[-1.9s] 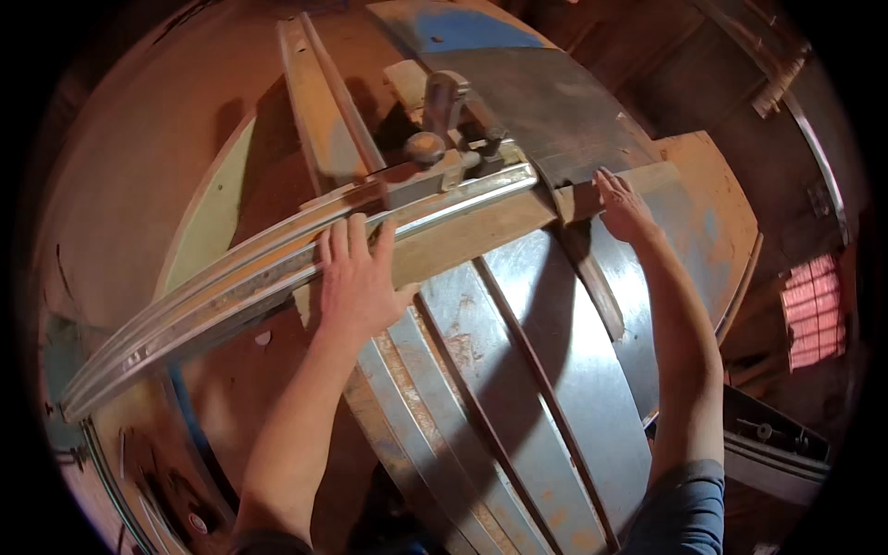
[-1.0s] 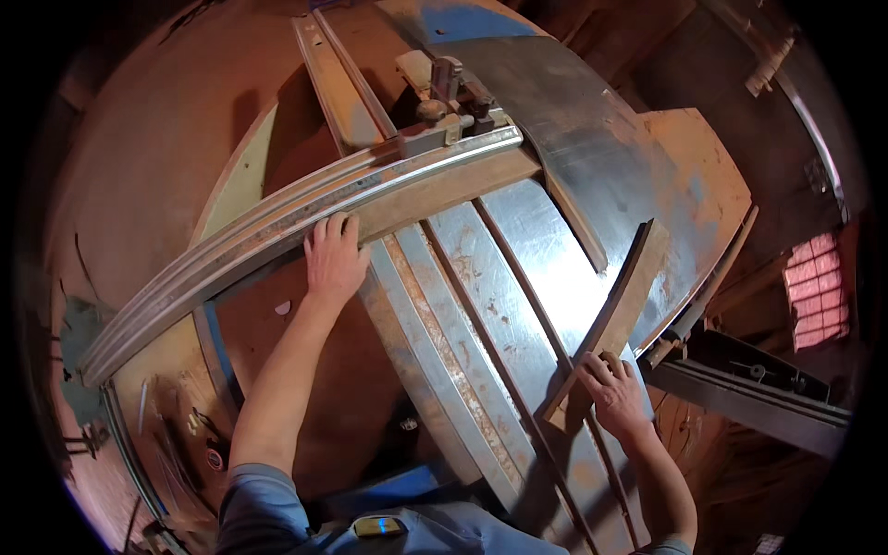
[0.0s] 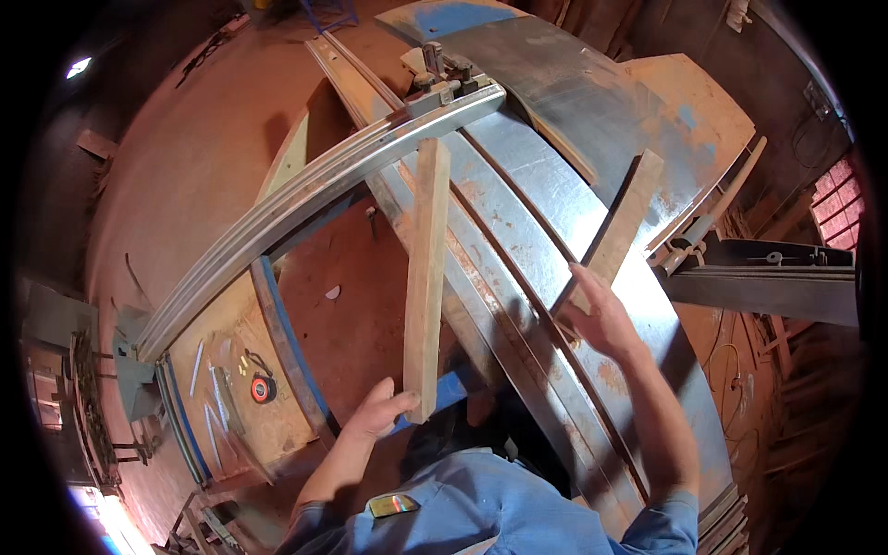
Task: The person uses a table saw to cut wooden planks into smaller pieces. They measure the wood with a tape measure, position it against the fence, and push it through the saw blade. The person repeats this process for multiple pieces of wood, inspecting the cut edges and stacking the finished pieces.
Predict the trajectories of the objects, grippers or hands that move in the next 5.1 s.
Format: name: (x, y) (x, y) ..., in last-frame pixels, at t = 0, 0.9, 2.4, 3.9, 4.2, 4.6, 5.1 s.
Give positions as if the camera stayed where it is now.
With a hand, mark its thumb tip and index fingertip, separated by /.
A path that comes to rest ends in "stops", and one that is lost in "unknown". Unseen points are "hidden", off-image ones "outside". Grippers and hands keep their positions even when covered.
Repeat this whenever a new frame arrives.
short wooden plank: (427, 277) (444, 387) (639, 381) (698, 511) (707, 513) (701, 520) (701, 520)
short wooden plank: (613, 241) (615, 247) (615, 247) (641, 303) (644, 306) (635, 291) (638, 335)
left hand: (412, 397)/(413, 389) (452, 445)/(438, 413) (506, 462)/(503, 423) (609, 348)/(609, 353) (606, 342)/(625, 358) (592, 323)/(647, 336) (618, 416)/(660, 420)
right hand: (568, 307)/(572, 267) (442, 446)/(440, 392) (539, 439)/(550, 403) (685, 514)/(708, 517) (696, 487)/(720, 485) (642, 429)/(662, 409) (626, 343)/(675, 308)

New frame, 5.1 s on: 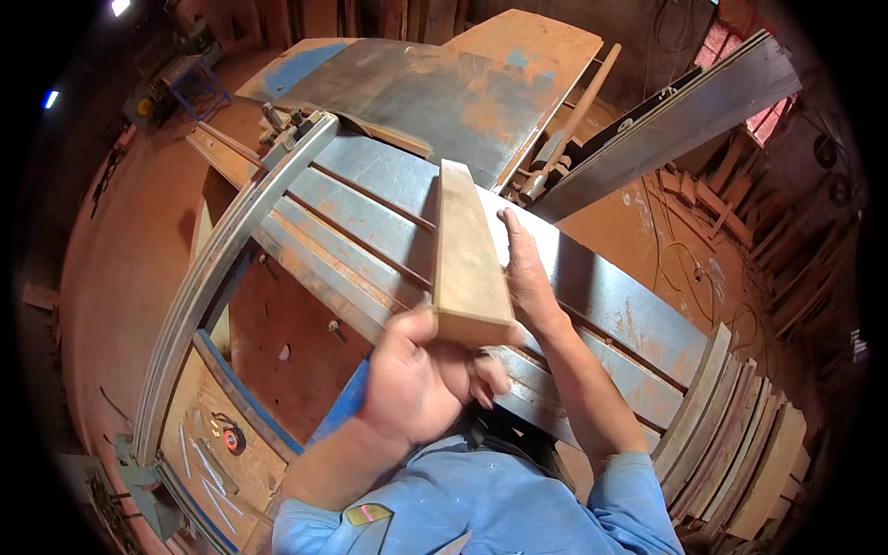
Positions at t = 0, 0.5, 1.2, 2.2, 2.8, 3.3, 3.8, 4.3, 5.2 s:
short wooden plank: (468, 250) (513, 211) (395, 280) (410, 265) (383, 271) (357, 263) (357, 245) (334, 247) (327, 218)
metal sliding saw table with fence: (513, 298) (513, 298) (513, 298) (513, 298) (513, 298) (513, 298) (513, 298) (477, 290) (481, 273)
left hand: (422, 309)/(493, 302) (389, 336)/(339, 293) (342, 390)/(300, 352) (378, 352)/(331, 307) (341, 366)/(301, 326) (306, 352)/(271, 322) (317, 315)/(300, 295) (296, 308)/(283, 285) (313, 248)/(303, 234)
right hand: (476, 265)/(502, 212) (494, 225)/(492, 205) (469, 208)/(436, 216) (461, 203)/(437, 207) (435, 211)/(419, 221) (390, 233)/(387, 235) (343, 357)/(345, 336) (355, 410)/(362, 386) (362, 410)/(364, 390)

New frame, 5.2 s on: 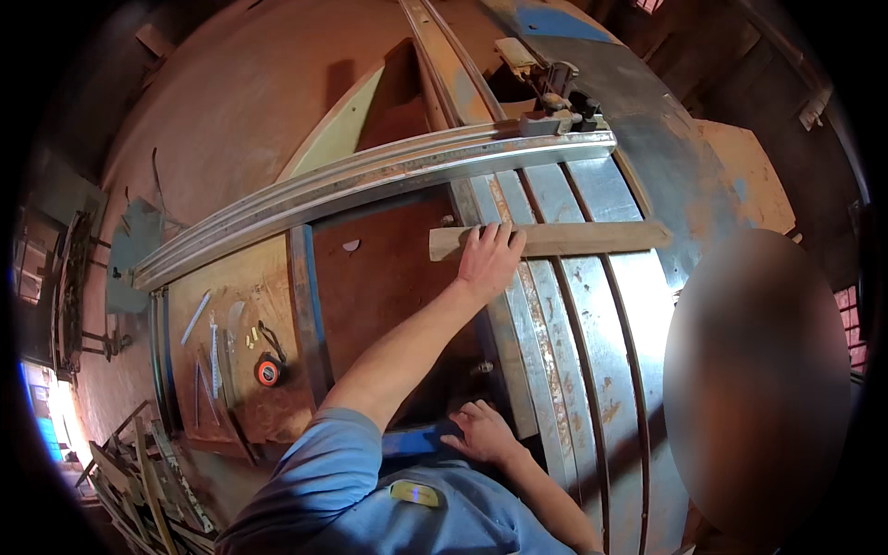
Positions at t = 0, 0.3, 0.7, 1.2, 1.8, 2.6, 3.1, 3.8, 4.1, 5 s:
short wooden plank: (552, 240) (551, 240) (551, 195) (548, 179) (553, 171) (561, 169) (560, 167) (547, 166) (541, 169) (537, 199)
left hand: (515, 256)/(518, 234) (523, 254)/(523, 229) (532, 211)/(529, 191) (534, 197)/(526, 181) (528, 190)/(522, 155) (523, 189)/(513, 143) (521, 188)/(510, 142) (519, 184)/(508, 143) (516, 183)/(508, 145) (500, 230)/(481, 217)
right hand: (445, 439)/(455, 418) (446, 441)/(454, 419) (447, 442)/(454, 420) (447, 443)/(454, 422) (443, 444)/(449, 423) (487, 380)/(488, 367) (506, 338)/(516, 317) (504, 329)/(515, 306) (505, 326)/(514, 305) (513, 314)/(523, 296)

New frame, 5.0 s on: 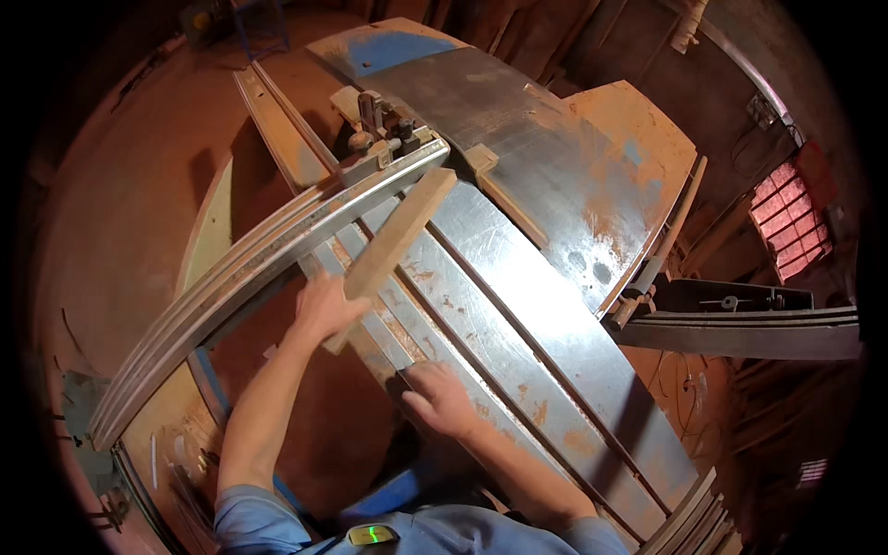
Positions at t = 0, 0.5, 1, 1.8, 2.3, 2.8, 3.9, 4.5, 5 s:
short wooden plank: (393, 250) (521, 255) (527, 172) (587, 433) (655, 502) (683, 526) hidden hidden hidden
small wooden offcut block: (480, 158) (480, 158) (480, 158) (507, 357) (461, 389) (402, 428) outside hidden hidden
metal sliding saw table with fence: (506, 354) (432, 472) stops
left hand: (364, 304)/(342, 293) (481, 331)/(488, 324) (389, 411)/(388, 395) (509, 384)/(515, 341) (501, 432)/(498, 398) (429, 480)/(426, 446) outside unknown
right hand: (408, 393)/(412, 367) (508, 345)/(519, 316) (556, 204)/(563, 190) (607, 512)/(598, 483) (638, 538)/(630, 523) (629, 553)/(651, 548) (468, 523)/(468, 507) (386, 554)/(387, 544) outside/(300, 550)

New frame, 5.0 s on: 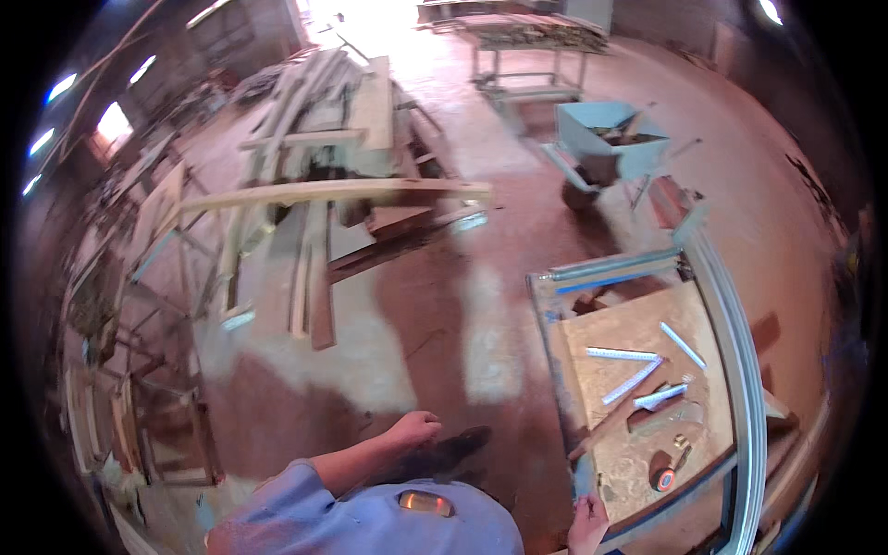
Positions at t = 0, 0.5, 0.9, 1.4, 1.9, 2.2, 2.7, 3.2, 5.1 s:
long wooden plank: (330, 190) (330, 190) (330, 190) (320, 205) (323, 211) (299, 236) (310, 287) (335, 289) (473, 487)
left hand: (439, 426)/(441, 424) (394, 433)/(393, 420) (282, 265)/(291, 266) (239, 206)/(247, 211) (244, 206)/(249, 206) (226, 233)/(233, 229) (203, 290)/(216, 277) (213, 317)/(228, 308) (303, 287)/(332, 283)
right hand: (579, 503)/(584, 495) (501, 474)/(507, 466) (444, 447)/(455, 442) (426, 454)/(437, 452) (431, 456)/(444, 452) (403, 379)/(412, 382) (322, 240)/(320, 248) (318, 252)/(324, 259) outside

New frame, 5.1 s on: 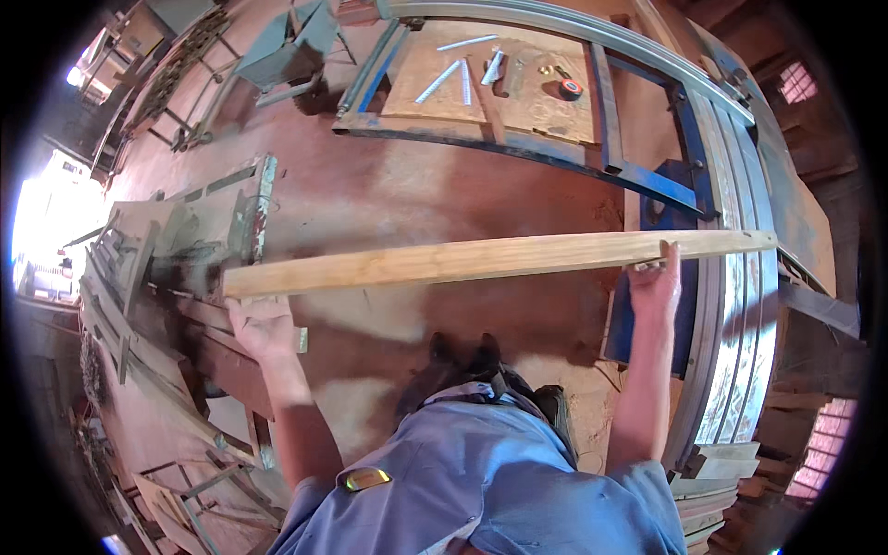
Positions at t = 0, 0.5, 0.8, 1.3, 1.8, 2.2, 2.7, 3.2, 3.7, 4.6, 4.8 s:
long wooden plank: (506, 257) (500, 253) (528, 255) (535, 252) (532, 256) (545, 261) (590, 276) (612, 269) (673, 238) (684, 205) (688, 194)
left hand: (227, 297)/(239, 271) (264, 255)/(275, 236) (272, 251)/(285, 242) (271, 245)/(285, 238) (270, 254)/(283, 248) (275, 256)/(287, 254) (315, 297)/(324, 313) (355, 284)/(367, 309) (496, 241)/(496, 256) (571, 191)/(560, 194) (580, 177)/(570, 180)
right hand: (675, 245)/(660, 238) (688, 256)/(676, 253) (673, 263)/(663, 258) (612, 268)/(591, 260) (606, 263)/(588, 258) (598, 268)/(584, 262) (557, 278)/(547, 276) (597, 268)/(589, 269) (677, 251)/(670, 235) (666, 217)/(657, 205) (672, 207)/(659, 195)

